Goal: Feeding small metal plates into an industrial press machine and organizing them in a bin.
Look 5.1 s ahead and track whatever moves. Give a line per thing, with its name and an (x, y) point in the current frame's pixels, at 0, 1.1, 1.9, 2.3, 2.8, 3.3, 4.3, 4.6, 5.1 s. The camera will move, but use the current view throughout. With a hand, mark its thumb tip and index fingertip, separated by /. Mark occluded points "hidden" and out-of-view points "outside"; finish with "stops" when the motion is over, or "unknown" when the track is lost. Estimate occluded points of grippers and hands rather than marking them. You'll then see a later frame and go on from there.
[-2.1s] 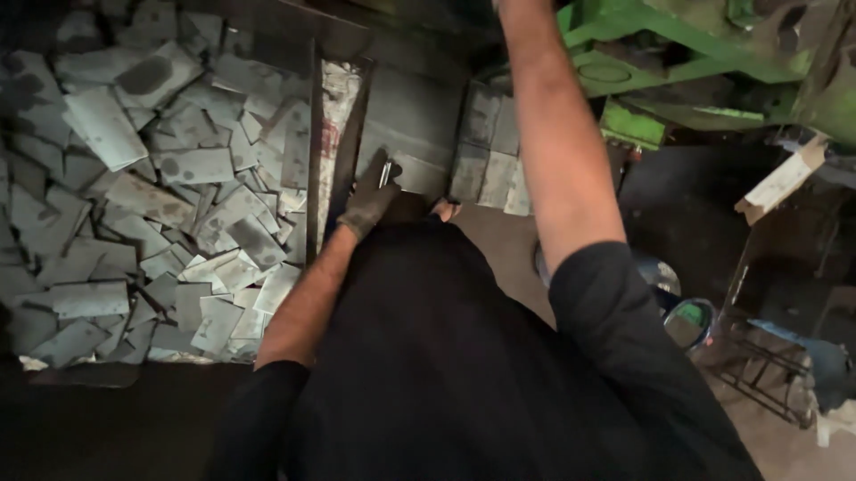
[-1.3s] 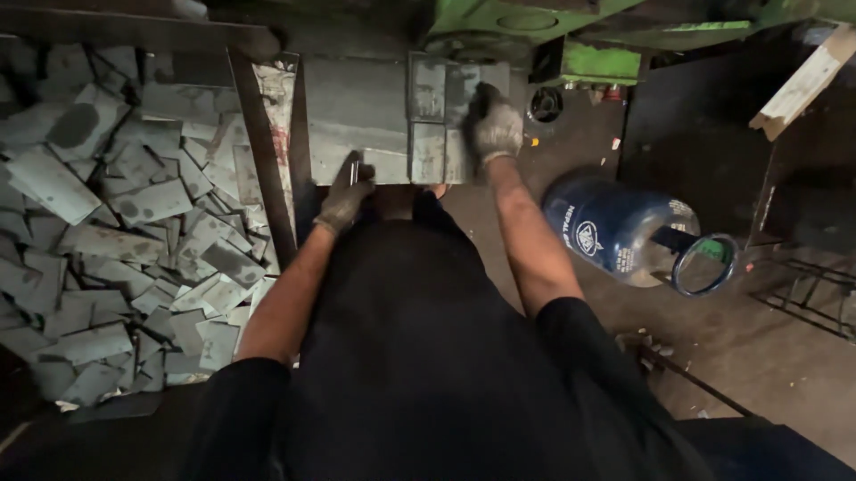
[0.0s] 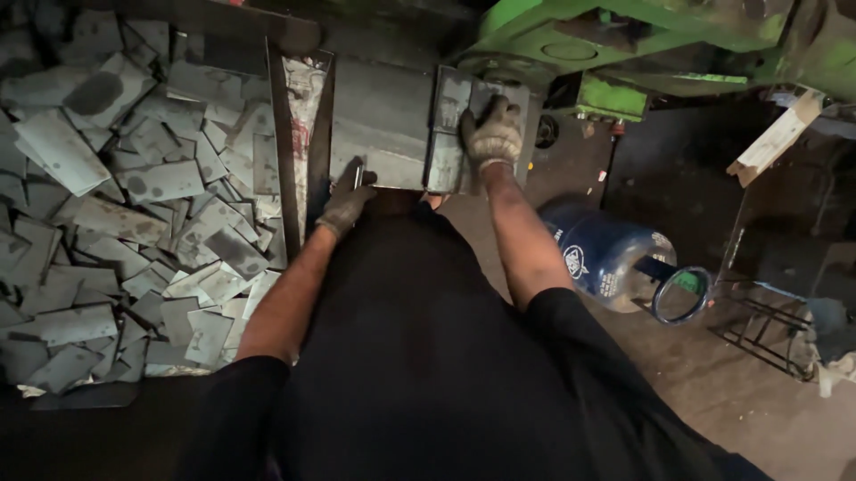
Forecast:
small stack of metal plates: (358, 175) (348, 177) (362, 170) (379, 152) (384, 97) outside outside stops
light gray metal plate: hidden (401, 43) (500, 119) (500, 111) stops
left hand: (370, 192)/(357, 160) (368, 188)/(359, 156) (386, 187)/(378, 152) (404, 170)/(391, 133) (380, 121)/(398, 124) (283, 144)/(309, 132) (277, 143)/(284, 123) (280, 151)/(299, 141) (288, 147)/(302, 131)
right hand: (464, 115)/(502, 101) (438, 90)/(448, 55) (514, 132)/(522, 123) (469, 174)/(479, 120) (393, 163)/(389, 64) outside outside outside (452, 90)/(466, 61)

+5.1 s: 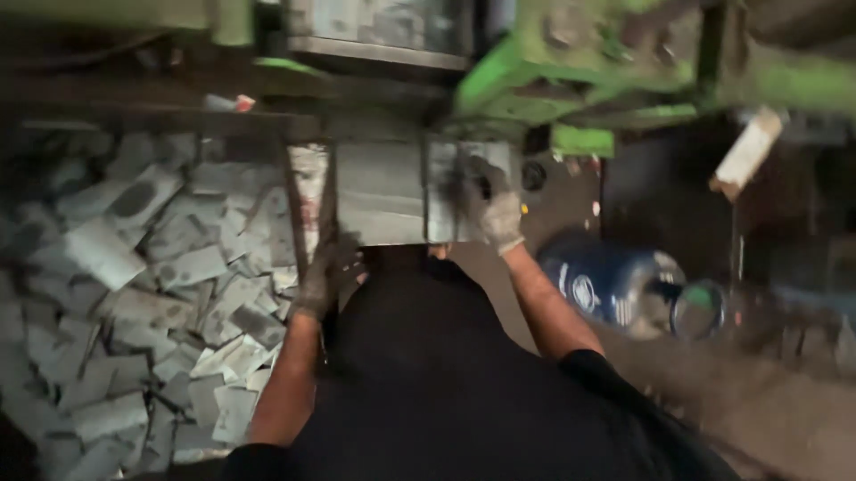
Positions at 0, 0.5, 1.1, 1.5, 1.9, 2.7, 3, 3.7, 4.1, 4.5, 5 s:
small stack of metal plates: hidden hidden hidden hidden (245, 380) (268, 402) (264, 400) (324, 334) (463, 281) (544, 258) (451, 280)
left hand: (328, 246)/(336, 228) (391, 236)/(400, 222) (404, 264)/(391, 246) (284, 334)/(247, 334) (282, 391)/(224, 394) (286, 401)/(292, 390) (285, 406)/(289, 395) (305, 342)/(310, 327) (467, 289)/(469, 280) (533, 277)/(534, 262) (475, 284)/(475, 280)
right hand: (469, 181)/(478, 157) (596, 152)/(592, 148) (551, 188)/(542, 180) (409, 268)/(401, 257) (293, 360)/(239, 341) (279, 370)/(245, 339) (272, 348)/(240, 331) (329, 376)/(300, 345) (488, 335)/(493, 278) (581, 304)/(608, 245) (579, 310)/(563, 279)

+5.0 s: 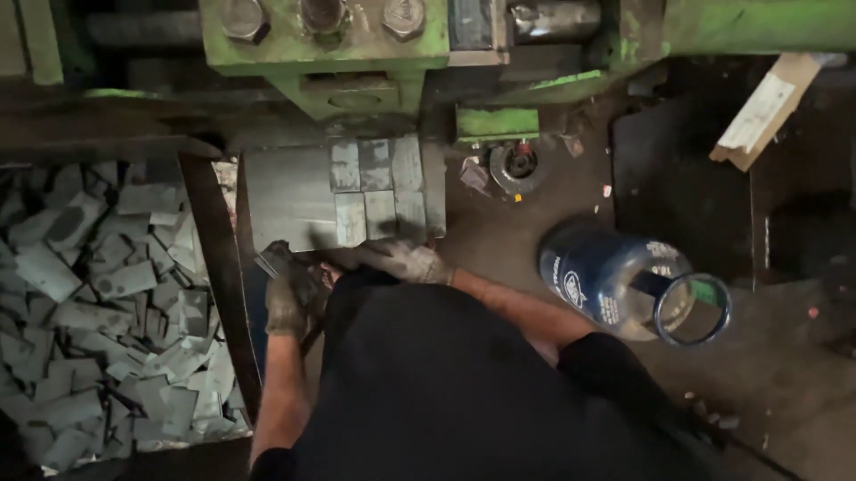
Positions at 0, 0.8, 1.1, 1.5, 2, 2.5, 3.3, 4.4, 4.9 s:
small stack of metal plates: (274, 262) (284, 323) (275, 315) (267, 296) (269, 282) (257, 279) (262, 276) (266, 274) (255, 267)
dark gray metal plate: hidden (546, 24) (456, 185) (426, 220) (433, 209) (427, 198) stops
gray metal plate: hidden hidden hidden hidden hidden hidden (375, 209) (355, 194) (355, 194)
left hand: (300, 264)/(309, 261) (299, 314)/(301, 313) (293, 311)/(278, 310) (277, 308)/(268, 294) (271, 296)/(265, 268) (264, 290)/(261, 271) (267, 286)/(268, 280) (272, 282)/(274, 275) (261, 276)/(257, 260)
right hand: (378, 286)/(354, 255) outside (447, 189)/(450, 166) (407, 232)/(413, 221) (390, 246)/(401, 208) (456, 102)/(478, 74) (388, 219)/(393, 201) (464, 103)/(476, 105) unknown

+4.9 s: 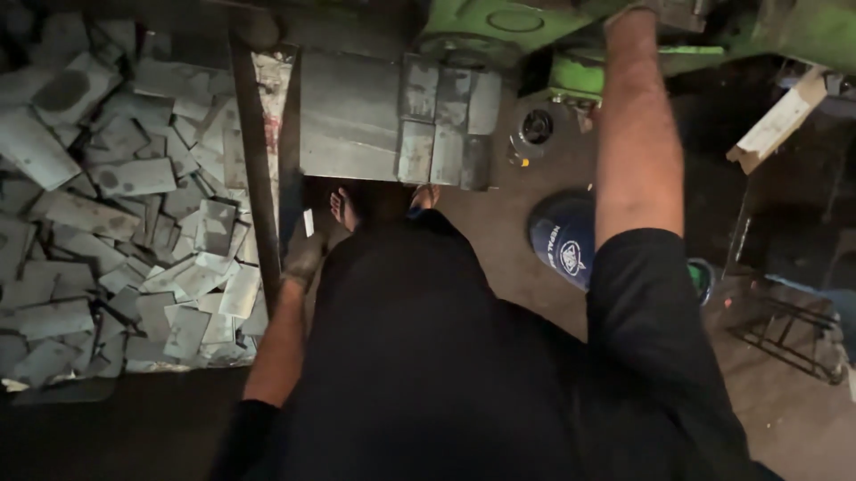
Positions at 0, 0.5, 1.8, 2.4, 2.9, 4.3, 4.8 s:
small stack of metal plates: (309, 222) (318, 223) (325, 212) (546, 200) outside outside outside
left hand: (320, 234)/(308, 214) (342, 227)/(338, 204) (382, 200)/(377, 177) (500, 201)/(506, 195) (497, 171)/(498, 148) (463, 187)/(461, 165) (461, 185)/(460, 165)

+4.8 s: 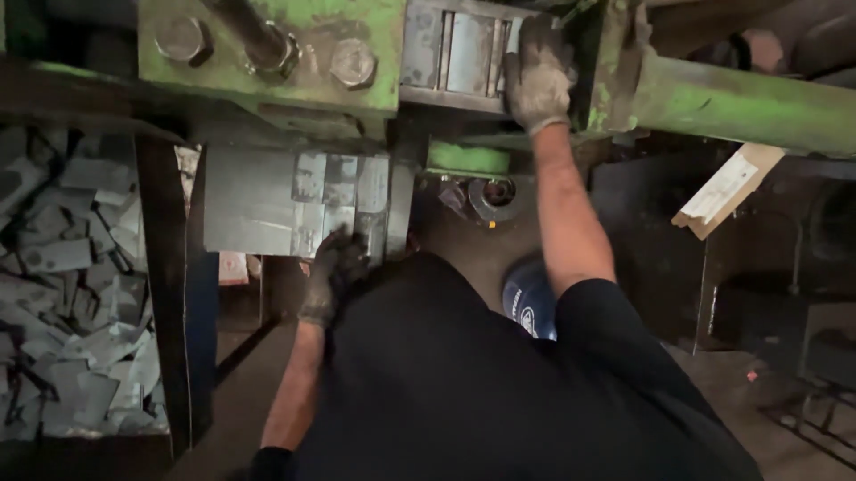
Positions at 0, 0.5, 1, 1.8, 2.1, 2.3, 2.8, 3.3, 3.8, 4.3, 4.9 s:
small stack of metal plates: hidden hidden hidden outside outside outside outside outside (48, 425) (278, 366) (265, 319)
left hand: (332, 254)/(342, 232) (325, 258)/(332, 239) (307, 303)/(305, 296) (143, 423)/(119, 416) (105, 431)/(70, 414) (117, 426)/(64, 407) (112, 426)/(82, 414) (69, 423)/(54, 416) (179, 343)/(197, 329) (345, 308)/(363, 310) (327, 300)/(335, 286)
right hand: (505, 61)/(522, 24) (513, 115)/(518, 88) (462, 187)/(462, 179) (356, 302)/(357, 283) (217, 346)/(200, 325) (192, 347)/(159, 346) (216, 353)/(201, 339) (199, 376)/(195, 357) (157, 363)/(132, 317) (335, 380)/(310, 298) (325, 325)/(278, 261)

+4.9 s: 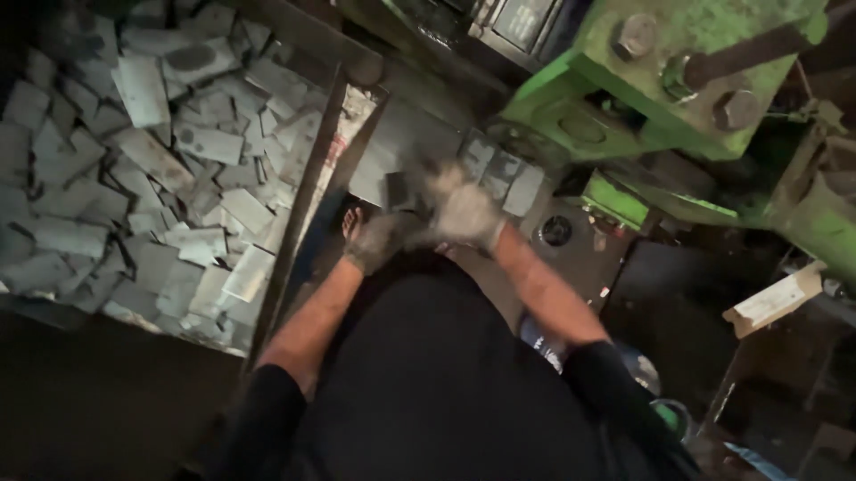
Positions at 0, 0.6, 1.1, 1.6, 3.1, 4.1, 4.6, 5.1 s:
small stack of metal plates: (401, 191) (244, 162) (271, 138) (399, 136) (351, 142) (363, 168) (356, 160) (336, 149)
blue-gray metal plate: hidden hidden (424, 84) (441, 156) hidden (453, 129) stops
left hand: (386, 226)/(397, 216) (285, 205)/(294, 186) (299, 179)/(311, 183) (413, 165)/(415, 143) (371, 166)/(374, 156) (371, 200)/(376, 174) (379, 197)/(377, 171) (355, 170)/(358, 161)

